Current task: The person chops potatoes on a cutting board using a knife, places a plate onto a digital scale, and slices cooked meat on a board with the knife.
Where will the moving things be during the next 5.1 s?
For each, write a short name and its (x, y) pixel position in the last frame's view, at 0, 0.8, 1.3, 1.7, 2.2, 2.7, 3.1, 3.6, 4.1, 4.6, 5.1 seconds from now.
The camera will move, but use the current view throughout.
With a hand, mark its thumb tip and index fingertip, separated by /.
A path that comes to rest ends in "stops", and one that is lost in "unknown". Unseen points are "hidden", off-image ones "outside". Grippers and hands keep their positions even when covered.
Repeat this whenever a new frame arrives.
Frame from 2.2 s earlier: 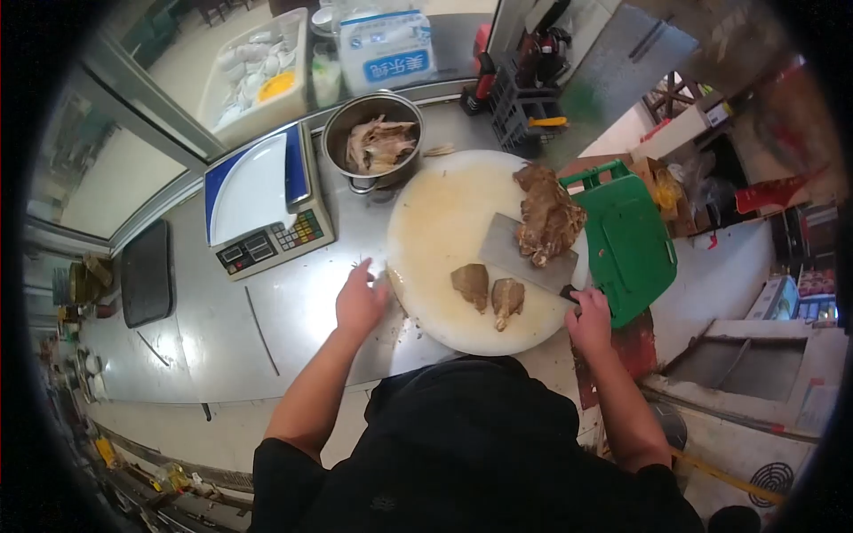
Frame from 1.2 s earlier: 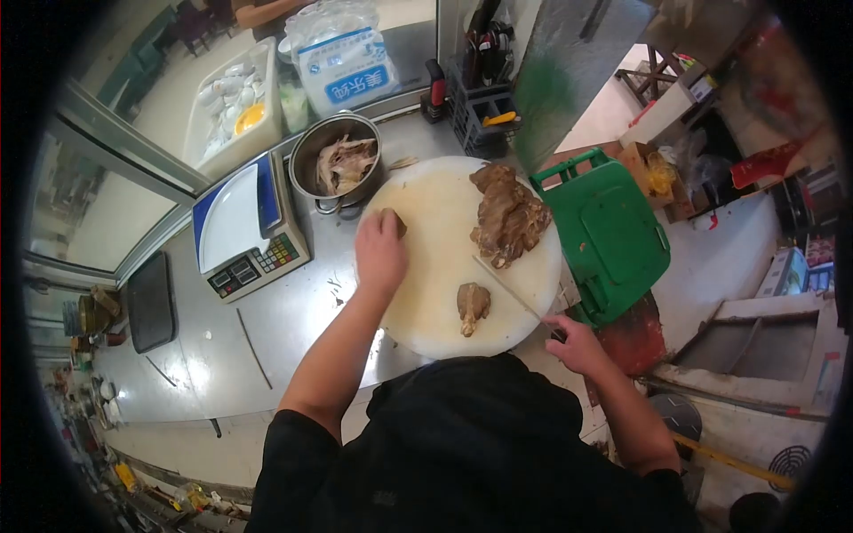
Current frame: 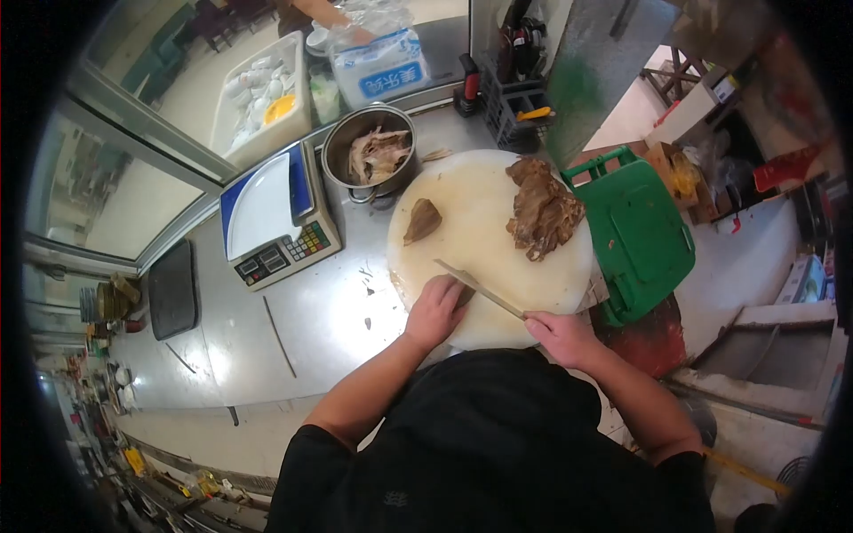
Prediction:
steel cleaver with black handle: (485, 292) (466, 281) (447, 263) (453, 264) (475, 266) (462, 262) (460, 262) (479, 280) (478, 271) (485, 272) (468, 265)
left hand: (462, 310)/(461, 282) (465, 301)/(463, 276) (466, 302)/(460, 281) (468, 304)/(465, 285) (468, 306)/(468, 284) (466, 300)/(456, 273) (463, 299)/(450, 270) (471, 305)/(463, 282) (470, 304)/(471, 285) (481, 309)/(474, 287) (473, 296)/(459, 275)
right hand: (529, 324)/(528, 316) (516, 321)/(520, 317) (492, 300)/(501, 300) (496, 303)/(500, 306) (513, 295)/(518, 312) (506, 299)/(509, 307) (500, 300)/(500, 306) (518, 319)/(518, 319) (509, 309)/(507, 315) (513, 311)/(508, 317) (496, 305)/(494, 304)

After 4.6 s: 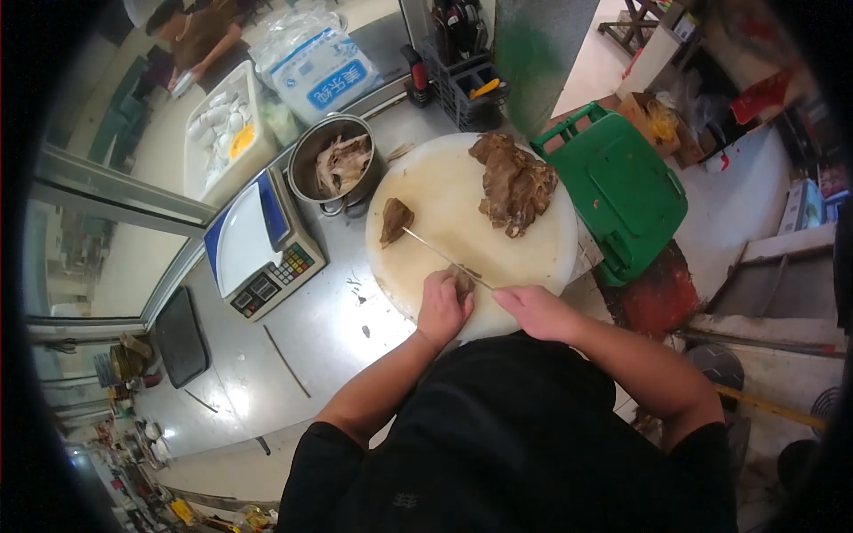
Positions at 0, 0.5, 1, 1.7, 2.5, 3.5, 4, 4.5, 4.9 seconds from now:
steel cleaver with black handle: (452, 261) (438, 256) (438, 254) (438, 244) (438, 287) stops
cooked meat piece with gristly end: (462, 282) (447, 276) (439, 283) (411, 294) (447, 309) (453, 320) (451, 319) (453, 329) (473, 310)
left hand: (469, 296)/(456, 276) (458, 285)/(440, 267) (448, 274)/(439, 271) (415, 316)/(414, 279) (440, 323)/(445, 308) (445, 328)/(433, 285) (417, 301)/(438, 297) (422, 301)/(441, 294) (446, 336)/(444, 301)
right hand: (497, 294)/(495, 301) (478, 291)/(478, 290) (481, 288)/(489, 296) (488, 285)/(494, 287) (501, 311)/(492, 273) (483, 339)/(464, 299) (477, 357)/(461, 292) (481, 351)/(459, 305) (525, 275)/(478, 285)

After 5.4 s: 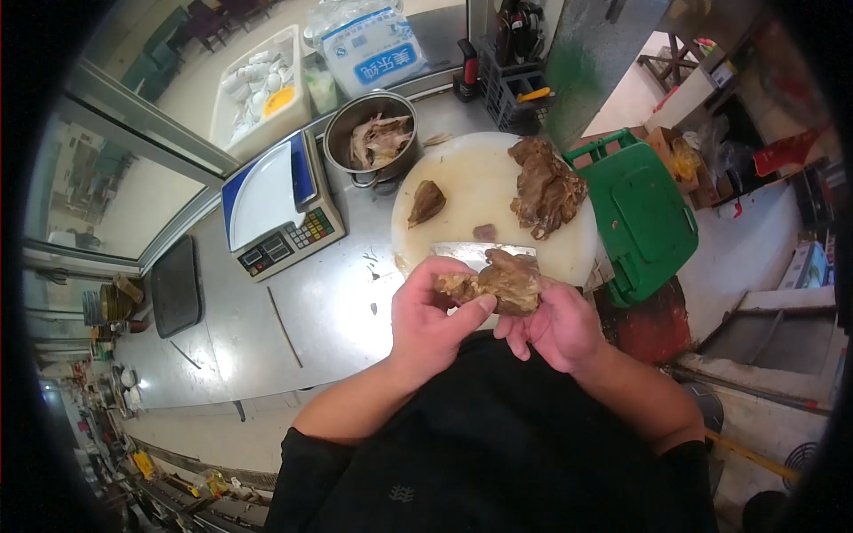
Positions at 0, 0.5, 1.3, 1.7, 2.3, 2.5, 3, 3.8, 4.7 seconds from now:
cooked meat piece with gristly end: (496, 284) (502, 281) (483, 305) (488, 306) (478, 286) (477, 283) (472, 289) (476, 296) (481, 299)
left hand: (488, 305)/(471, 272) (483, 300)/(475, 270) (488, 315)/(480, 280) (498, 320)/(493, 296) (486, 292)/(476, 275) (480, 282)/(476, 272) (480, 290)/(471, 280) (487, 302)/(472, 285) (490, 303)/(481, 289)
right hand: (542, 273)/(501, 288) (548, 284)/(520, 288) (506, 326)/(509, 316) (503, 338)/(495, 328) (505, 327)/(517, 315) (506, 313)/(517, 307) (498, 319)/(504, 309) (503, 326)/(517, 312) (507, 323)/(519, 311)

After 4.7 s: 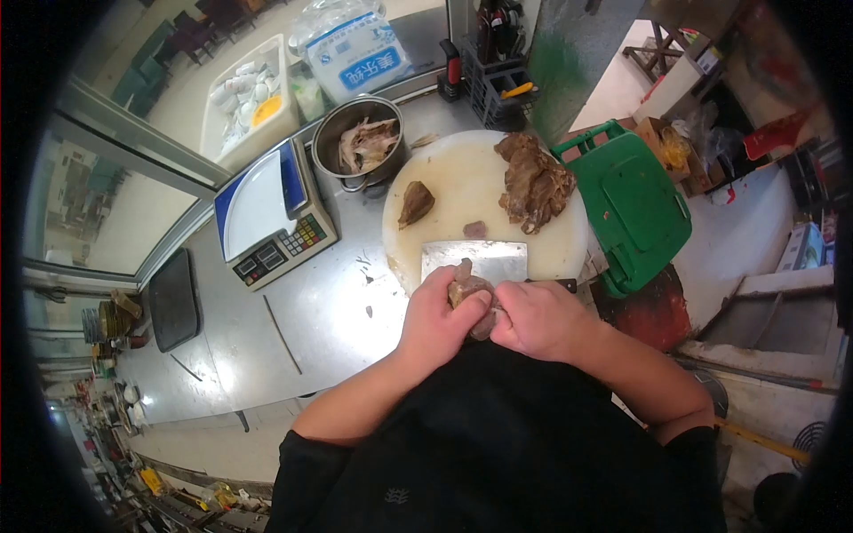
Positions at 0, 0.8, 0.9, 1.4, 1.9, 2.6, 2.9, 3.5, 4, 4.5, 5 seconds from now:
cooked meat piece with gristly end: (472, 294) (471, 292) (465, 291) (427, 295) (364, 280) (396, 277) (408, 279) (431, 290) (429, 286) (440, 281) (422, 292)
left hand: (481, 297)/(471, 284) (475, 295)/(471, 283) (472, 295)/(465, 283) (431, 298)/(427, 291) (359, 276)/(367, 266) (394, 276)/(396, 265) (417, 286)/(403, 268) (434, 297)/(431, 271) (438, 295)/(425, 270) (458, 292)/(434, 270) (406, 273)/(441, 275)
right hand: (499, 317)/(509, 304) (497, 311)/(499, 310) (491, 309)/(494, 310) (451, 305)/(461, 321) (454, 271)/(459, 287) (430, 261)/(440, 262) (434, 296)/(450, 291) (458, 311)/(474, 304) (469, 304)/(474, 292) (477, 302)/(485, 298) (546, 263)/(555, 256)

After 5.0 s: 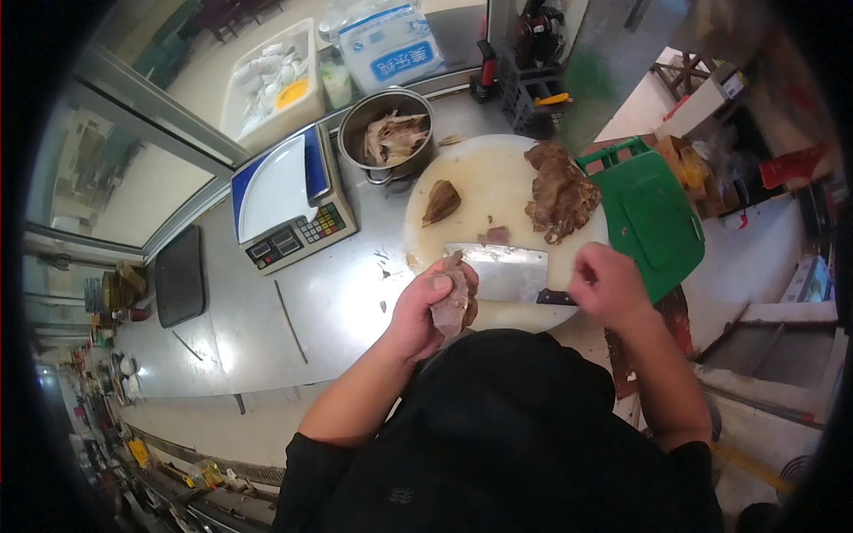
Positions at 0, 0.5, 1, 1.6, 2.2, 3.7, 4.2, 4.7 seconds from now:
steel cleaver with black handle: (505, 273) (505, 273) (505, 273) (507, 274) (520, 271) (506, 284) (502, 285) (529, 263)
cooked meat piece with gristly end: (453, 296) (483, 291) (483, 275) (452, 267) (459, 264) (456, 283) stops
left hand: (441, 276)/(472, 280) (481, 294)/(487, 262) (486, 301)/(476, 247) (445, 275)/(448, 250) (456, 261)/(461, 260) (474, 292)/(464, 317) (473, 295)/(460, 318) (460, 269)/(463, 290)
right hand: (574, 277)/(583, 271) (556, 297)/(553, 271) (512, 304)/(495, 268) (556, 312)/(540, 281) (574, 310)/(562, 314) (559, 315)/(560, 329) (548, 316)/(551, 329) (549, 279)/(566, 316)

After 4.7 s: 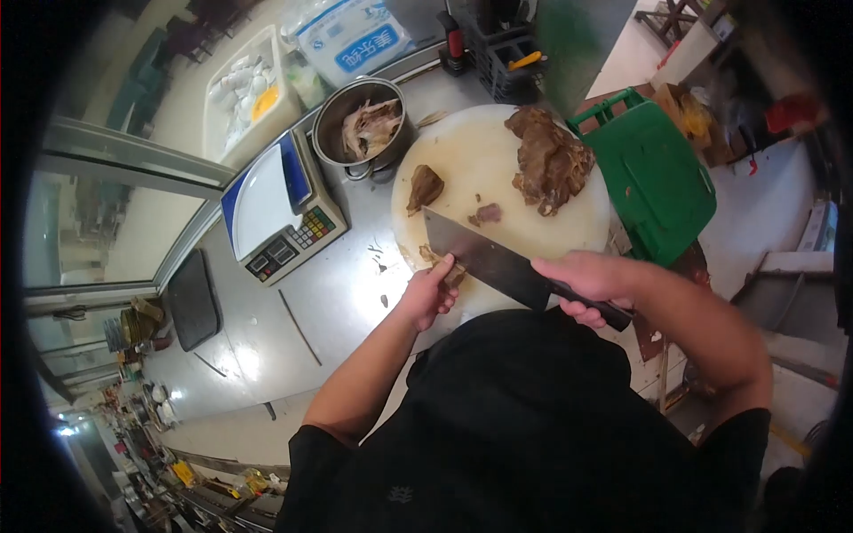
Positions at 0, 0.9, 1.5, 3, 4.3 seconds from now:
steel cleaver with black handle: (490, 261) (469, 249) (445, 256) hidden (483, 244)
cooked meat piece with gristly end: (446, 269) (396, 258) (381, 271) (459, 265) (453, 278)
left hand: (448, 257)/(456, 277) (400, 251)/(421, 251) (373, 274)/(397, 243) (440, 255)/(474, 261) (461, 287)/(474, 283)
right hand: (536, 263)/(559, 301) (546, 256)/(570, 308) (552, 291)/(583, 337) (494, 294)/(492, 263) (485, 313)/(483, 284)

